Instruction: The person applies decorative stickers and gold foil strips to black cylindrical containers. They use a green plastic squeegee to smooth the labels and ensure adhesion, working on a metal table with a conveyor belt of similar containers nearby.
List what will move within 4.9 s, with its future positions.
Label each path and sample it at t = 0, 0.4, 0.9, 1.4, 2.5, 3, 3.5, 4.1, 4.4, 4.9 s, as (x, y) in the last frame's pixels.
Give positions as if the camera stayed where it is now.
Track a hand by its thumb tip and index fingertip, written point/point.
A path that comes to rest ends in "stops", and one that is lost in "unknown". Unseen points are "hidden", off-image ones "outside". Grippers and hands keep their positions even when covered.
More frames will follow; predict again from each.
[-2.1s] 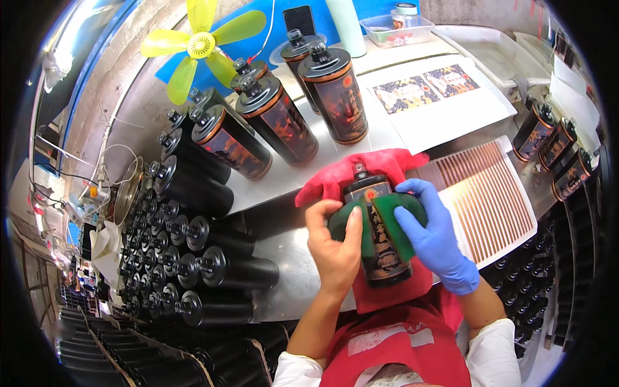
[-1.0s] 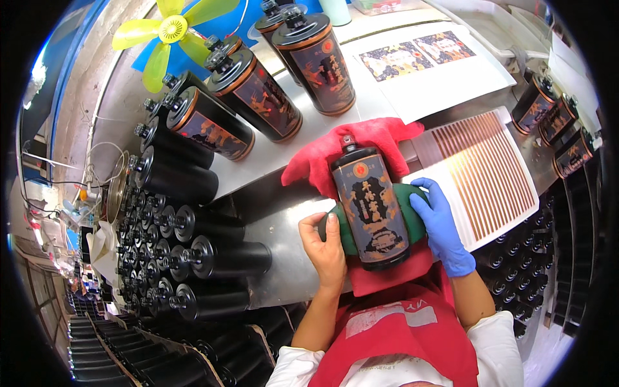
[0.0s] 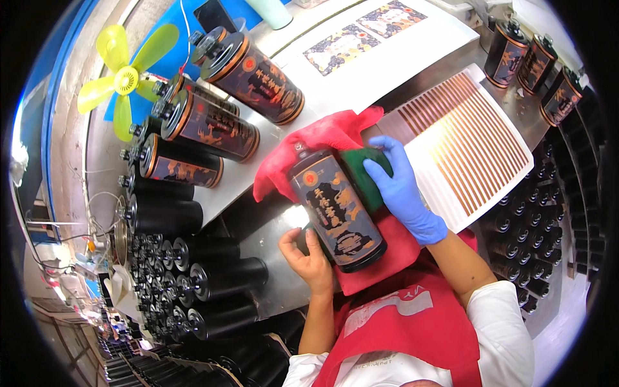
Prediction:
green plastic squeegee: (366, 174) (387, 259) (381, 253) (388, 256) (351, 274) (350, 257) (338, 228) (370, 279) (397, 279) (472, 242)
green plastic squeegee: (309, 241) (311, 255) hidden hidden (301, 256) stops
left hand: (307, 233)/(298, 231) (307, 247)/(295, 242) (346, 268)/(296, 231) (350, 270)/(320, 236) (365, 253)/(334, 224) (368, 255)/(323, 227) (373, 255)/(327, 231) (379, 257)/(309, 230) (381, 254)/(317, 221) (378, 259)/(315, 221)
right hand: (366, 165)/(371, 144) (398, 269)/(398, 263) (396, 264)/(395, 263) (404, 265)/(399, 263) (373, 269)/(356, 269) (372, 245)/(356, 250) (365, 226)/(346, 227) (395, 280)/(369, 283) (413, 276)/(401, 269) (473, 209)/(472, 217)

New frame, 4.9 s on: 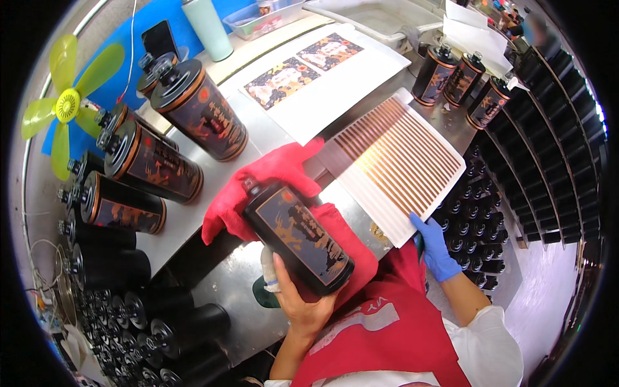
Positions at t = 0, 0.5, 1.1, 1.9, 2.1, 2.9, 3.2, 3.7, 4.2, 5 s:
black bottle with decorative label: (300, 238) (299, 237) (304, 230) (292, 238) (292, 238) (292, 238) (292, 238) (292, 238) (295, 243) (292, 249)
green plastic squeegee: (420, 245) (454, 265) (461, 224) (463, 151) (411, 144) (394, 141) (391, 142) (383, 148) (380, 153) (356, 180)
gold foil strip: (386, 194) (410, 219) (396, 204) (343, 219) (299, 189) (297, 179) (297, 179) (296, 185) (293, 188) (272, 199)
left hand: (340, 280)/(273, 256) (343, 279)/(275, 252) (334, 276)/(305, 264) (304, 267)/(309, 266) (251, 237)/(250, 236) (243, 223)/(241, 224) (247, 214)/(238, 226) (248, 222)/(236, 229) (331, 280)/(315, 254) (336, 290)/(315, 272)
right hand: (415, 216)/(415, 223) (436, 236)/(425, 235) (428, 200)/(430, 204) (396, 158)/(397, 151) (364, 136)/(370, 137) (355, 133)/(362, 136) (352, 135)/(359, 138) (344, 141)/(350, 147) (338, 145)/(344, 149) (303, 170)/(309, 176)

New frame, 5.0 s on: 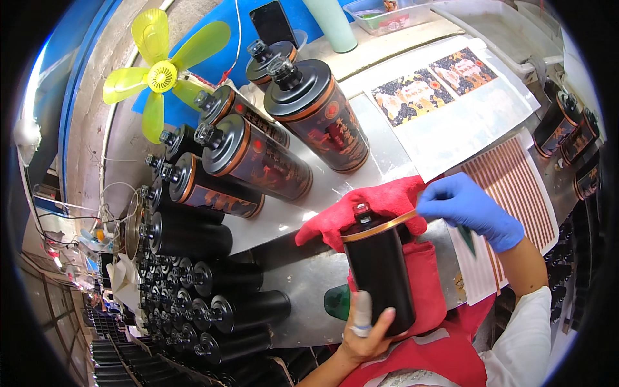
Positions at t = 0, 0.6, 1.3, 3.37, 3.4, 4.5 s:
green plastic squeegee: (466, 237) (452, 260) (458, 261) (451, 294) stops
left hand: (400, 325)/(391, 306) (424, 324)/(415, 290) (343, 247)/(343, 242) (341, 236)/(309, 211) (345, 233)/(311, 209) (358, 233)/(324, 198)
right hand: (421, 209)/(424, 215) (401, 230)/(402, 232) (411, 230)/(415, 228) (405, 267)/(406, 265) stops

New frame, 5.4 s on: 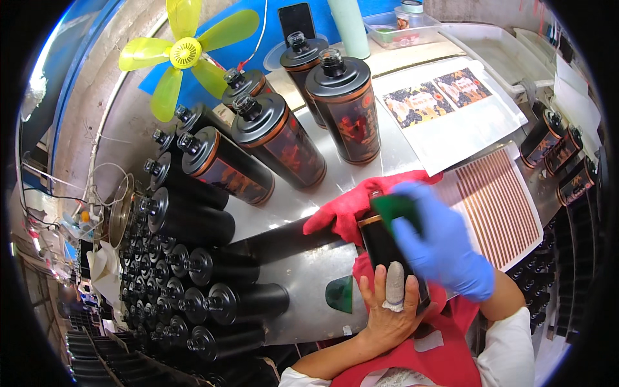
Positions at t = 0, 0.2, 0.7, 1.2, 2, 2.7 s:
green plastic squeegee: (399, 215) (434, 208) (421, 217) (417, 220) (424, 217) (424, 230)
gold foil strip: (369, 221) (380, 217) (378, 219) (373, 221) (377, 218) (384, 215)
left hand: (439, 305)/(411, 273) (435, 304)/(405, 275) (411, 319)/(364, 272) (416, 311)/(400, 281) (403, 316)/(363, 280) (404, 303)/(348, 247)
right hand: (410, 219)/(408, 187) (430, 206)/(431, 181) (421, 212)/(422, 189) (416, 217)/(416, 192) (422, 211)/(423, 189) (425, 221)/(425, 203)

